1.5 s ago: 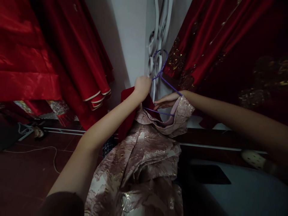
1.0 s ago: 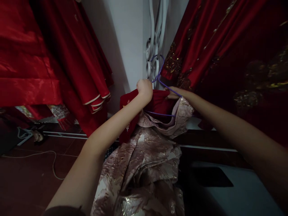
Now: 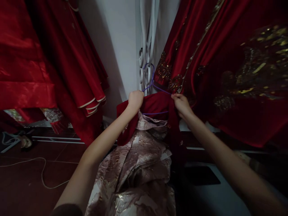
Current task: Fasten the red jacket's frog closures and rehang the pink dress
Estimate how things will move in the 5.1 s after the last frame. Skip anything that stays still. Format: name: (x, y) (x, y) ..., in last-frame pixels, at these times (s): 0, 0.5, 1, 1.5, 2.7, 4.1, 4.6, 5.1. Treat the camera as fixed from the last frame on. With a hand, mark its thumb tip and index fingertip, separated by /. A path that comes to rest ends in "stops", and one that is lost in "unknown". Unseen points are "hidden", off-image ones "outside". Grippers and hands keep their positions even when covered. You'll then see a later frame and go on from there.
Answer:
red jacket with frog closures: (154, 111) (153, 111) (146, 114) stops
purple wire hanger: (152, 92) (152, 91) (150, 84) stops
right hand: (167, 97)/(168, 98) (156, 113)/(158, 110) (151, 119)/(153, 116) (150, 116)/(153, 113) (150, 116)/(147, 114) (153, 134)/(149, 124) (156, 131)/(153, 127) (142, 134)/(135, 127)

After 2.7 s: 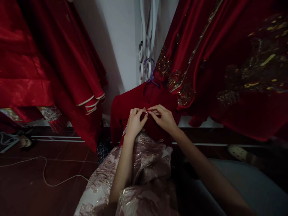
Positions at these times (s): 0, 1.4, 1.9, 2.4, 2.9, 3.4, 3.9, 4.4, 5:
left hand: (147, 116)/(148, 113) (143, 123)/(142, 121) (145, 123)/(146, 113) (132, 120)/(133, 120) (131, 119)/(133, 116) stops
right hand: (151, 113)/(148, 111) (154, 131)/(150, 122) (157, 129)/(154, 124) (143, 132)/(136, 125) (141, 121)/(136, 112) (137, 117)/(134, 114) stops

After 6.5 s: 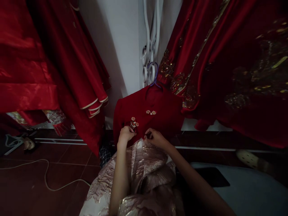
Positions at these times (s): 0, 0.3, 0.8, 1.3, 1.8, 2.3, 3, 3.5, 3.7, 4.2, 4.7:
left hand: (136, 135)/(134, 134) (137, 139)/(137, 137) (140, 138)/(137, 138) (137, 135)/(137, 136) (133, 138)/(132, 134) (141, 139)/(137, 136) (141, 135)/(137, 134) (142, 132)/(139, 131) (135, 122)/(136, 123) stops
right hand: (148, 140)/(146, 135) (149, 137)/(148, 134) (140, 135)/(141, 133) (141, 134)/(140, 131) (146, 131)/(145, 127) (147, 131)/(145, 129) (142, 136)/(142, 133) (146, 138)/(145, 136) (152, 142)/(151, 140) stops

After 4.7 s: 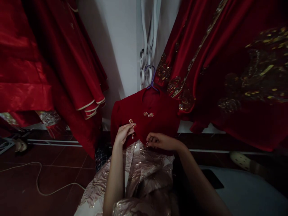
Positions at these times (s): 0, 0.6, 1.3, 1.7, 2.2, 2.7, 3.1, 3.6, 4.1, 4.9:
red jacket with frog closures: (146, 115) (146, 115) (147, 115) (148, 116) (147, 117) (146, 117) (147, 111) (149, 104) (142, 113) (126, 132)
pink brocade dress: (135, 178) (135, 178) (135, 178) (135, 178) (135, 178) (135, 178) (135, 178) (135, 178) (138, 168) (139, 169)
left hand: (133, 125)/(134, 124) (133, 126)/(133, 124) (150, 119)/(151, 115) (151, 116)/(148, 115) (151, 117)/(153, 116) (149, 117)/(154, 115) (133, 109)/(135, 96) (117, 105)/(121, 99) unknown
right hand: (148, 145)/(148, 143) (149, 146)/(149, 144) (152, 148)/(152, 146) (154, 151)/(153, 148) (153, 118)/(150, 116) (144, 99)/(156, 96) (162, 103)/(167, 104) (174, 100)/(177, 105) (178, 104)/(177, 105) (180, 103)/(178, 101)

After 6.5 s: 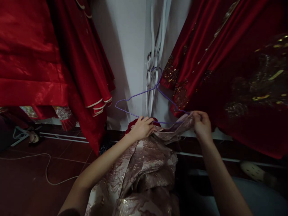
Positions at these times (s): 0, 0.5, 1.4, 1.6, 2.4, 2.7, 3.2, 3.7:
red jacket with frog closures: (133, 126) (133, 126) (133, 126) (133, 126) (127, 132) (119, 123) (133, 121) (133, 120)
pink brocade dress: (142, 169) (145, 166) (143, 163) (144, 161) (144, 161) (144, 163) (145, 165) (146, 165)
left hand: (156, 130)/(153, 129) (154, 119)/(154, 120) (120, 107)/(122, 108) (132, 101)/(132, 103) (127, 131)/(126, 131) (123, 104)/(121, 105) (146, 96)/(143, 94) (143, 96)/(141, 97)

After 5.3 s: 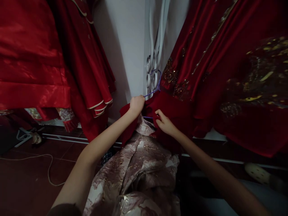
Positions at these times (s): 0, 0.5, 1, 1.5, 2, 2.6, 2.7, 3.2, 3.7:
right hand: (156, 122)/(154, 118) (155, 125)/(154, 120) (156, 124)/(159, 117) (156, 122)/(153, 119) (157, 121)/(153, 117) (156, 122)/(153, 116) (157, 122)/(153, 116) (156, 124)/(154, 111) (171, 133)/(169, 124)

